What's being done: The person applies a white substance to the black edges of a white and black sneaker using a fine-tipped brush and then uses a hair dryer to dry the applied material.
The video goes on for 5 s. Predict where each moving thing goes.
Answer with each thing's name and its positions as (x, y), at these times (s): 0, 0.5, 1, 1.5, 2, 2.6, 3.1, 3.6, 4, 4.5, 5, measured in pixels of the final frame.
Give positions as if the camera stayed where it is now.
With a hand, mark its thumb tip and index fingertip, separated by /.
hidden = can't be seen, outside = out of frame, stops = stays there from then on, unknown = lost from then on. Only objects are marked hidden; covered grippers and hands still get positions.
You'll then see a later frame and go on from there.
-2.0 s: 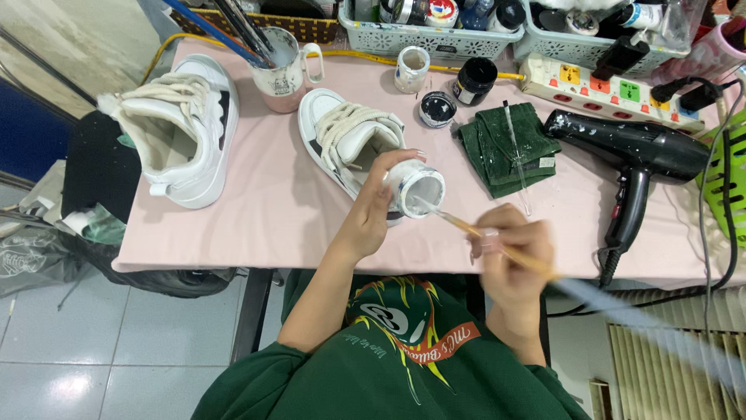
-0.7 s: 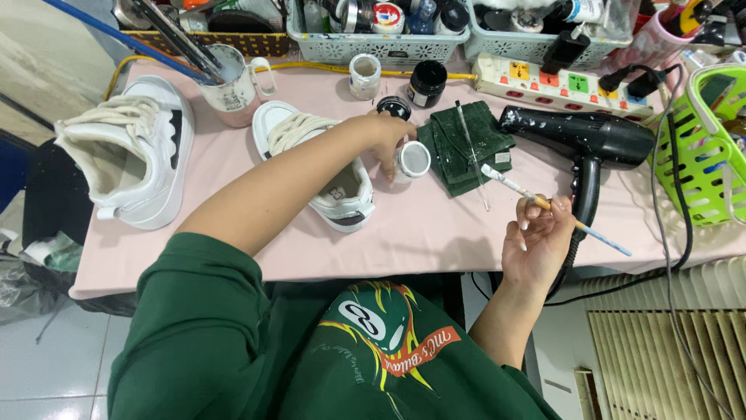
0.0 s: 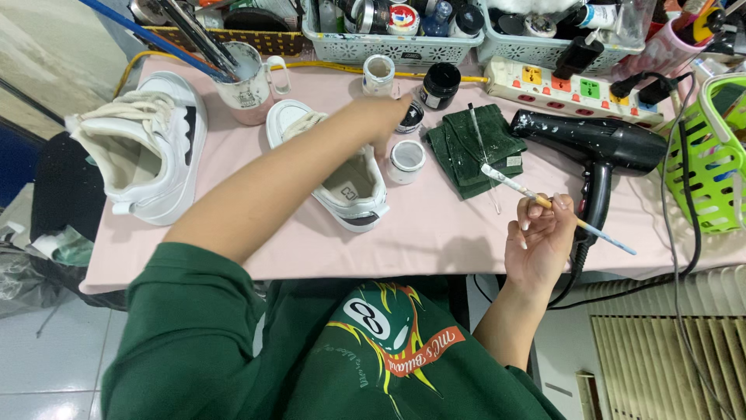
white and black sneaker: (331, 167) (331, 167) (330, 155) (317, 134) (317, 167) (327, 154) (336, 154) (332, 135) (329, 130) (335, 132) (334, 135)
wooden paintbrush with blue end: (557, 209) (556, 208) (546, 198) (549, 211) (533, 233) (508, 243) (493, 245) (509, 272) (526, 275) (516, 252) (515, 232)
left hand: (375, 162)/(411, 93) (379, 165)/(373, 147) (399, 196)/(370, 207) (326, 120)/(344, 121) (308, 160)/(330, 146) (313, 179)/(320, 147) (330, 198)/(334, 156) (343, 204)/(349, 170) (348, 217)/(350, 186) (353, 228)/(355, 198) (352, 211)/(355, 174)
right hand: (559, 201)/(554, 210) (559, 199)/(556, 202) (531, 187)/(531, 182) (520, 205)/(529, 204) (509, 211)/(544, 204) (460, 230)/(486, 219) (425, 204)/(436, 197) (442, 222)/(459, 220) (449, 239)/(462, 230) (438, 209)/(449, 199) (431, 191)/(442, 182)

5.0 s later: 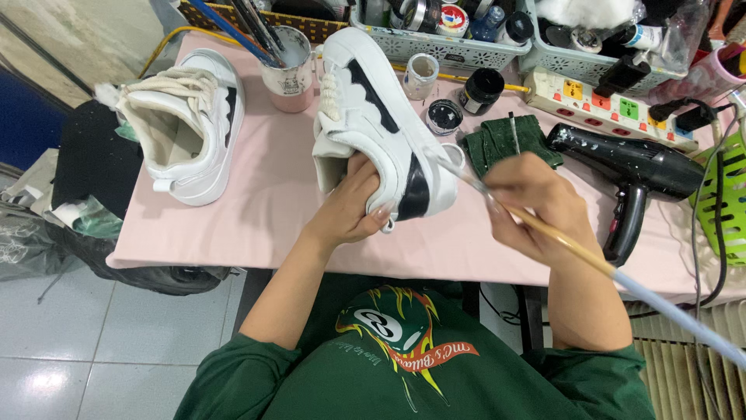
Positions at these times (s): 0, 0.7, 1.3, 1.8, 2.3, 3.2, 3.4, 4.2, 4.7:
white and black sneaker: (380, 131) (389, 163) (386, 161) (390, 157) (393, 163) (391, 170) (392, 170) (385, 168) (391, 153)
wooden paintbrush with blue end: (577, 251) (611, 279) (594, 259) (568, 276) (594, 272) (589, 309) (566, 309) (583, 321) (542, 336)
left hand: (390, 210)/(395, 173) (395, 189)/(391, 144) (443, 166)/(420, 158) (456, 151)/(423, 158) (447, 157)/(438, 159) (436, 171)/(433, 173) (436, 172)/(430, 173) (419, 175)/(417, 174) (412, 180)/(417, 145)
right hand: (486, 200)/(504, 192) (590, 253)/(619, 255) (570, 239)/(595, 236) (511, 247)/(542, 246) (540, 241)/(570, 240) (522, 267)/(554, 270) (516, 260)/(544, 268) (508, 285)/(540, 278) (494, 279)/(516, 294)

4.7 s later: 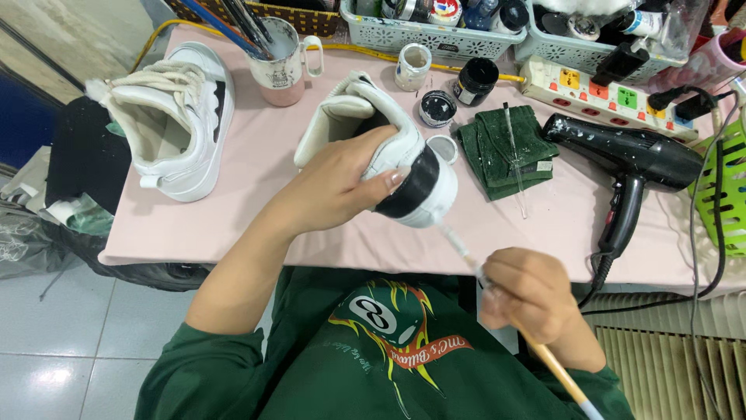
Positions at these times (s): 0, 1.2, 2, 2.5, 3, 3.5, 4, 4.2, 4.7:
white and black sneaker: (379, 149) (372, 142) (370, 134) (376, 101) (365, 161) (383, 176) (370, 162) stops
wooden paintbrush with blue end: (530, 336) (577, 244) (540, 208) (537, 212) (535, 191) stops
clear-handled fine paintbrush: (515, 160) (515, 160) (515, 160) (515, 160) (507, 166) (516, 188) (536, 239) (485, 234) (426, 259)
left hand: (400, 178)/(406, 141) (372, 180)/(382, 139) (375, 156)/(377, 117) (317, 69)/(360, 50) (297, 156)/(343, 126) (329, 187)/(363, 158) (326, 171)/(353, 144) (321, 172)/(350, 144) (326, 178)/(355, 150)
right hand: (485, 277)/(507, 292) (493, 191)/(519, 187) (538, 166)/(533, 151) (513, 160)/(525, 160) (490, 168)/(508, 177) (566, 187)/(595, 172) (581, 260)/(545, 237) (509, 243)/(514, 221) (442, 260)/(458, 256)

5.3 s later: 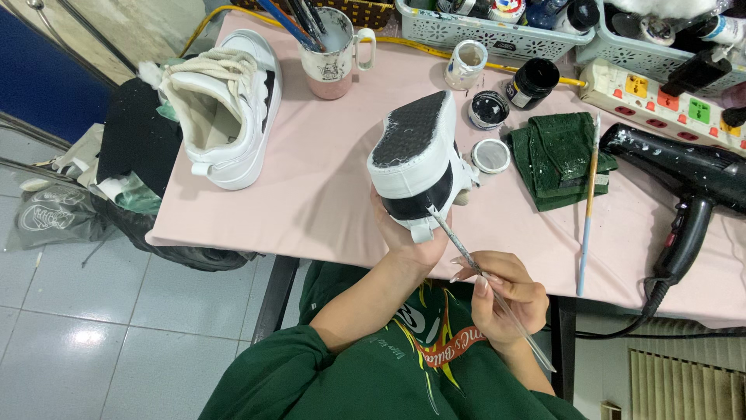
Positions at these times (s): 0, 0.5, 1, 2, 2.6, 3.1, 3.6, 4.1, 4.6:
white and black sneaker: (417, 161) (418, 161) (419, 160) (418, 161) (415, 161) (406, 160) (405, 158) (408, 134) (407, 124)
clear-handled fine paintbrush: (491, 288) (493, 288) (495, 286) (497, 283) (495, 286) (568, 247) (624, 172) (548, 112) (544, 102)
left hand: (376, 178)/(407, 156) (378, 176)/(409, 154) (378, 175)/(409, 154) (378, 176)/(412, 149) (374, 178)/(408, 148) (368, 177)/(396, 154) (365, 170)/(393, 147) (364, 146)/(396, 120) (366, 141)/(397, 118)
right hand: (482, 274)/(503, 276) (485, 274)/(506, 274) (486, 272)/(506, 274) (488, 273)/(506, 273) (488, 270)/(506, 272) (580, 244)/(570, 254) (610, 153)/(610, 159) (525, 111)/(534, 116) (522, 96)/(535, 102)

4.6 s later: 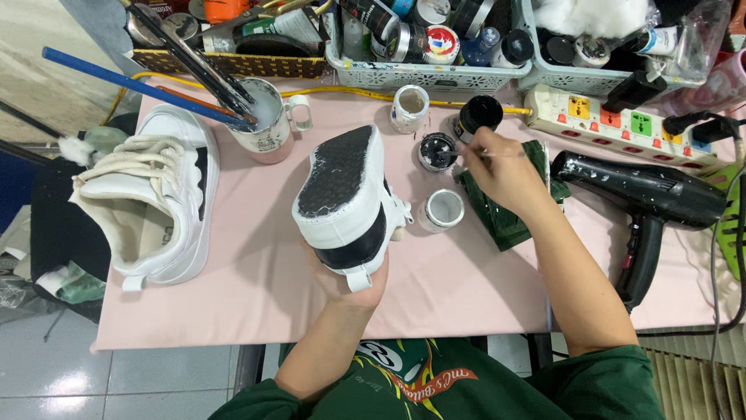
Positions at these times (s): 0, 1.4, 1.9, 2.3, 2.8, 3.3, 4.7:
white and black sneaker: (346, 202) (359, 195) stops
clear-handled fine paintbrush: (485, 154) (463, 322) stops
left hand: (305, 227)/(335, 197) (314, 214)/(346, 184) (325, 217)/(353, 189) stops
right hand: (462, 149)/(476, 154) (457, 314)/(476, 305) (449, 303)/(471, 301) (444, 305)/(465, 303) (442, 303)/(464, 304) (444, 302)/(463, 301) (448, 301)/(468, 296)

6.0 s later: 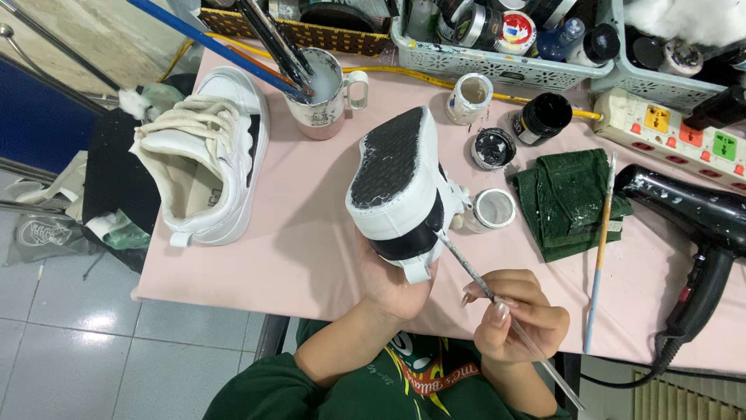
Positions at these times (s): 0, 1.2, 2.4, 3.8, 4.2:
white and black sneaker: (402, 187) (399, 188) (394, 190) (394, 189) (385, 191)
clear-handled fine paintbrush: (509, 320) (495, 333) (514, 307) (499, 331) (545, 315)
left hand: (366, 215)/(403, 199) (364, 212)/(399, 200) (364, 222)/(394, 205) (367, 223)/(395, 209) (353, 218)/(387, 196)
right hand: (497, 306)/(517, 302) (482, 310)/(503, 310) (501, 292)/(517, 288) (479, 309)/(501, 308) (550, 313)/(562, 307)

